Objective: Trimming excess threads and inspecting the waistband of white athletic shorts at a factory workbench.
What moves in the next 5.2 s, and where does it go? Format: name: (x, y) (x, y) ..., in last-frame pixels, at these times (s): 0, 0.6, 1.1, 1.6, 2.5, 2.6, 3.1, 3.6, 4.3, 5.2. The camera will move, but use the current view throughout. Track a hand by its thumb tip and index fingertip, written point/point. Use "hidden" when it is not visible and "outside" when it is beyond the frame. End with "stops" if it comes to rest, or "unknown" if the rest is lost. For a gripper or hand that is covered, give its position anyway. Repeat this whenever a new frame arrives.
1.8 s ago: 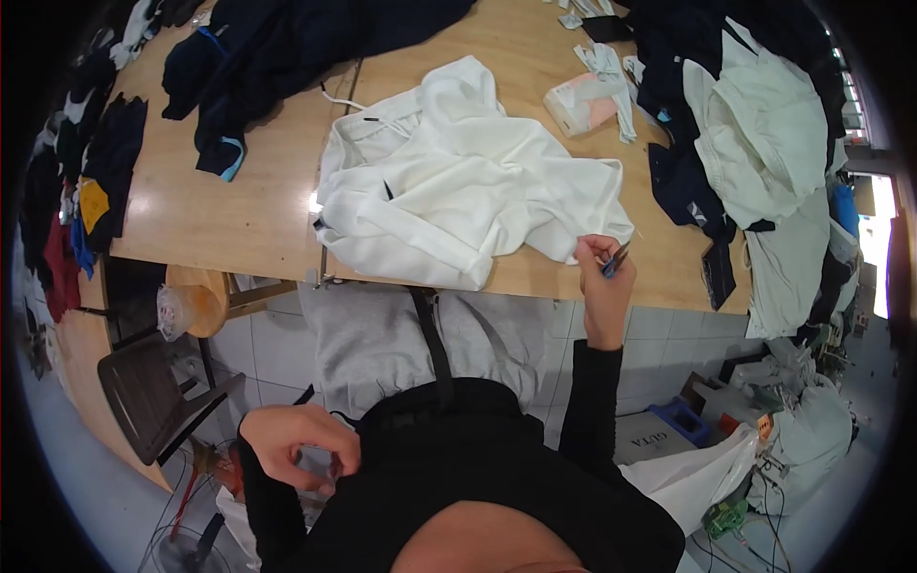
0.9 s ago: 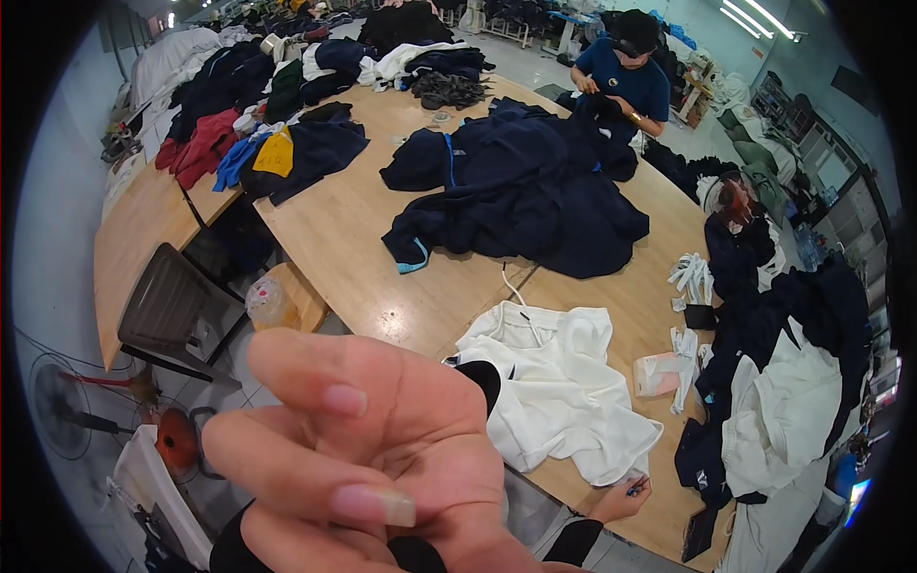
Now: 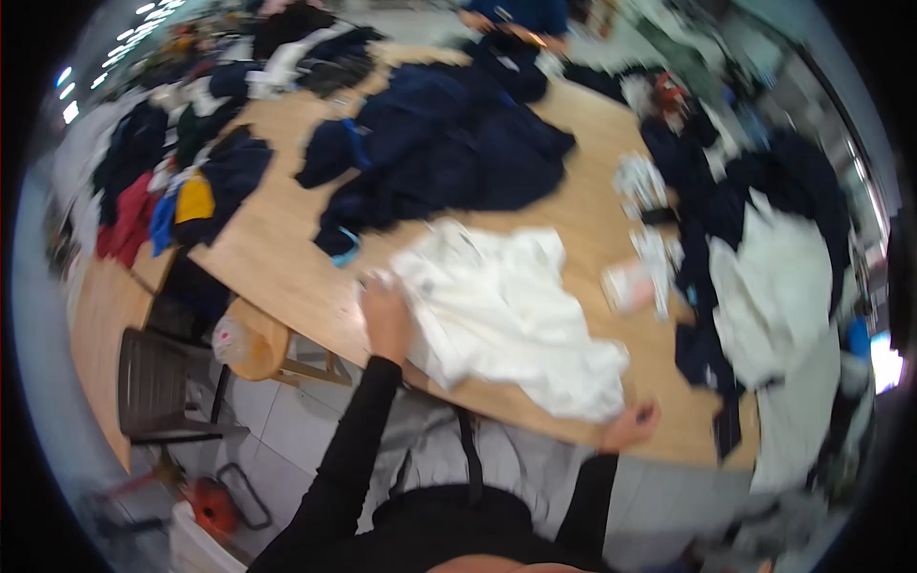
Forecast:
white athletic drawstring pants: (494, 315) (505, 317) (479, 316) (485, 331) (474, 314) (472, 314) (487, 312) (500, 306) (549, 359) (500, 327)
blue-handled thread snips: (645, 414) (654, 419) (583, 405) (606, 414) (605, 423) (605, 422) (586, 400) (580, 406) (617, 402) (558, 400)
left hand: (419, 298)/(414, 278) (495, 365)/(498, 360) (418, 366)/(433, 350) (379, 353)/(381, 362) (378, 344)/(426, 318) (378, 344)/(428, 318) (457, 415)/(459, 425) (500, 374)/(517, 366) (556, 395)/(573, 404) (495, 382)/(473, 327)
right hand: (649, 405)/(654, 402) (659, 404)/(651, 397) (573, 391)/(561, 388) (584, 403)/(576, 416) (615, 394)/(611, 394) (614, 393)/(611, 393) (566, 391)/(562, 387) (539, 401)/(550, 407) (630, 378)/(611, 358) (560, 389)/(544, 394)

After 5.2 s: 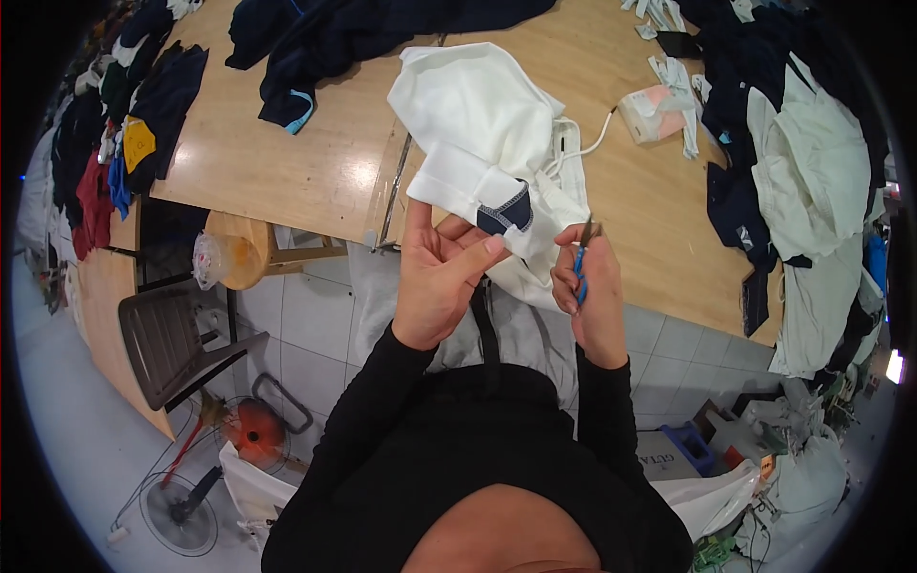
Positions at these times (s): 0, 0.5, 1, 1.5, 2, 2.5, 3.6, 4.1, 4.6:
white athletic drawstring pants: (494, 160) (514, 155) (527, 156) (527, 157) (535, 159) (532, 160) (531, 155) (529, 153) (540, 172)
blue-handled thread snips: (582, 255) (561, 272) (567, 274) (569, 279) (575, 282) (574, 284) (571, 277) (569, 277) (577, 287)
left hand: (496, 238)/(456, 166) (514, 251)/(470, 173) (521, 258)/(479, 174) (521, 259)/(478, 177) (521, 261)/(484, 173) (522, 267)/(486, 175) stops
right hand: (584, 241)/(563, 247) (533, 268)/(555, 266) (536, 268)/(560, 266) (537, 275)/(558, 272) (542, 278)/(566, 274) (537, 280)/(564, 274) (539, 271)/(559, 271) (537, 272)/(557, 273) (552, 277)/(567, 277)

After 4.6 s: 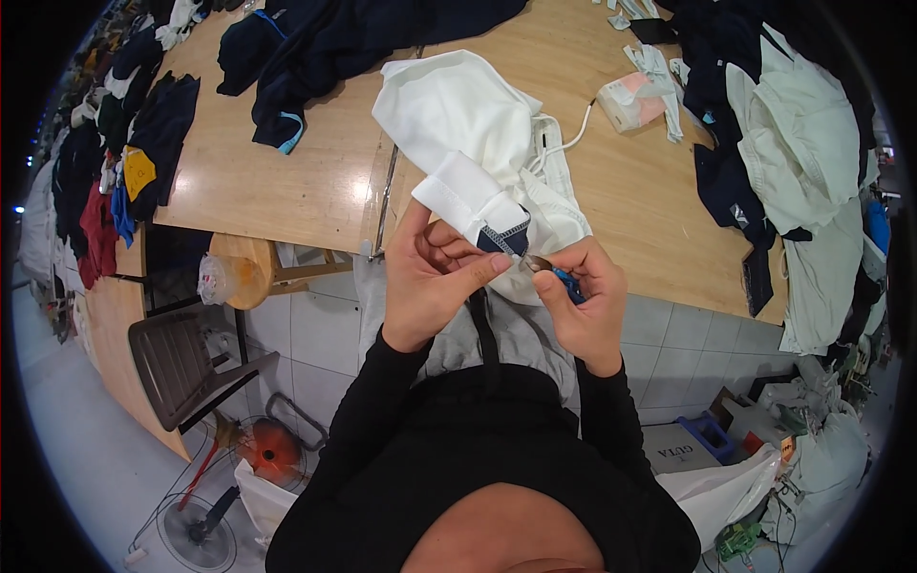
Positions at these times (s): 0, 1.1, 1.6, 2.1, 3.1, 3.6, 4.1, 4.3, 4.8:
white athletic drawstring pants: (481, 162) (498, 156) (501, 181) (479, 182) (445, 188) stops
blue-handled thread snips: (559, 276) (521, 279) (620, 225) (567, 237) (576, 242) (615, 218) stops
left hand: (505, 261)/(462, 181) (488, 259)/(442, 192) (376, 231)/(371, 205) (430, 229)/(420, 197) (415, 219)/(386, 194) (276, 308)/(318, 196) (231, 510)/(197, 380) (245, 534)/(190, 455) (266, 571)/(183, 560)
right hand: (532, 269)/(549, 269) (521, 255)/(522, 245) (593, 194)/(597, 188) (551, 226)/(564, 218) (552, 243)/(555, 243) (600, 211)/(591, 217) stops

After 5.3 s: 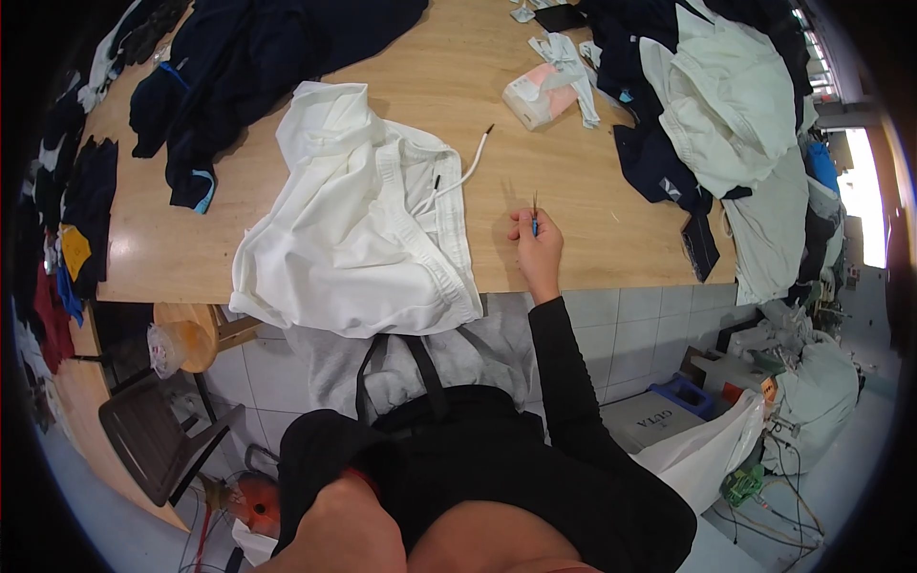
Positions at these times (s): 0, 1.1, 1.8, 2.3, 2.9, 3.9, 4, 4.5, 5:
blue-handled thread snips: (534, 221) (538, 220) (538, 219) (541, 218) (544, 217) (512, 226) (545, 228) (570, 180) (582, 188)
right hand: (526, 211)/(517, 219) (526, 211)/(516, 219) (526, 210)/(518, 217) (528, 209)/(519, 217) (530, 208)/(520, 213) (485, 235)/(494, 220) (524, 231)/(534, 217) (557, 186)/(566, 168) (452, 248)/(447, 222)

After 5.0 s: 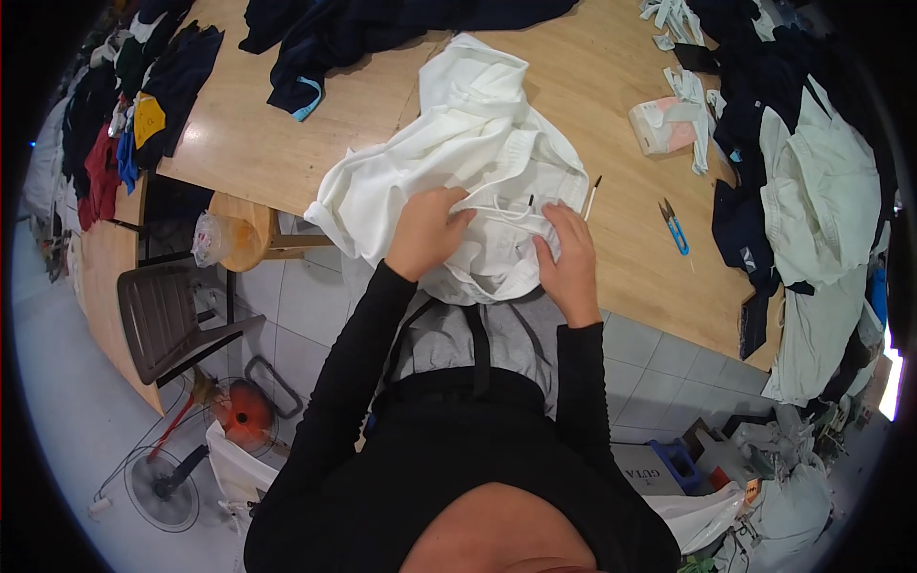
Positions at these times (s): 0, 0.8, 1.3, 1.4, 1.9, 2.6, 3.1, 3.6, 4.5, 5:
white athletic drawstring pants: (458, 169) (464, 184) (466, 181) (467, 181) (464, 170) (450, 184) (456, 183) (458, 188) stops
blue-handled thread snips: (673, 228) (673, 228) (673, 228) (673, 228) (673, 228) (673, 228) (673, 228) (671, 225) (662, 225) (654, 223)
left hand: (469, 217)/(466, 203) (487, 256)/(496, 253) (500, 256)/(500, 229) (495, 256)/(498, 228) (475, 246)/(495, 226) (503, 248)/(510, 230) (513, 258)/(512, 244) (487, 236)/(483, 235) (482, 234)/(477, 236) (480, 238)/(475, 238)
right hand: (541, 238)/(545, 212) (516, 259)/(521, 256) (532, 261)/(530, 266) (533, 261)/(529, 267) (518, 264)/(526, 247) (524, 235)/(533, 242) (519, 256)/(533, 232) (651, 224)/(662, 220) (660, 244)/(667, 230) (652, 234)/(656, 221)

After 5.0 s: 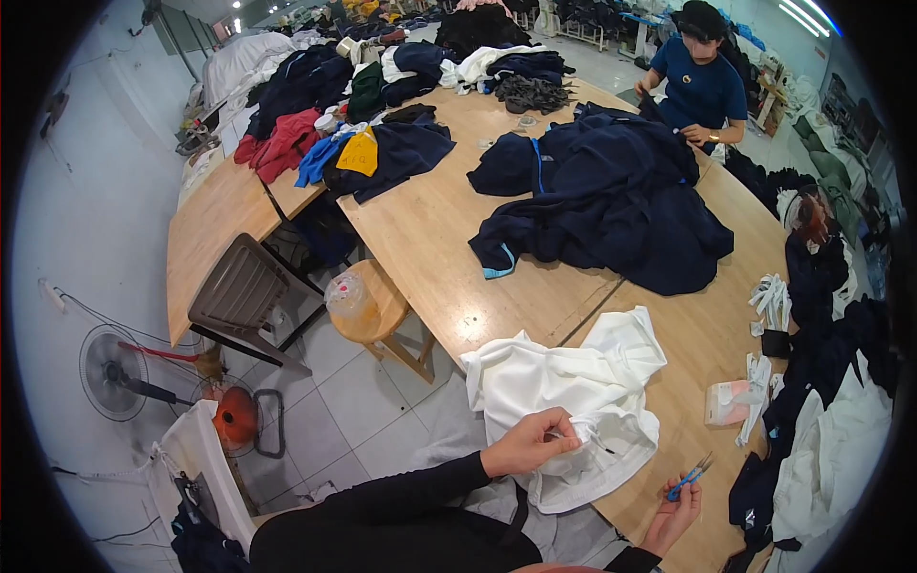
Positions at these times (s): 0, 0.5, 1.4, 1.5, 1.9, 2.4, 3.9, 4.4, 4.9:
blue-handled thread snips: (689, 477) (607, 477) (602, 472) (602, 476) (603, 461) (625, 470) (690, 492) stops
left hand: (575, 443)/(571, 441) (586, 447)/(580, 444) (584, 454)/(576, 449) (583, 455)/(575, 451) (576, 445)/(569, 445) (570, 433)/(567, 438) (452, 376)/(433, 356) (555, 482)/(572, 456) (553, 448)/(567, 433)
right hand: (684, 486)/(691, 477) (599, 478)/(609, 464) (591, 473)/(603, 460) (591, 475)/(603, 461) (590, 463)/(604, 450) (614, 466)/(622, 462) (649, 477)/(660, 468) (645, 473)/(649, 467) (646, 462)/(643, 455)

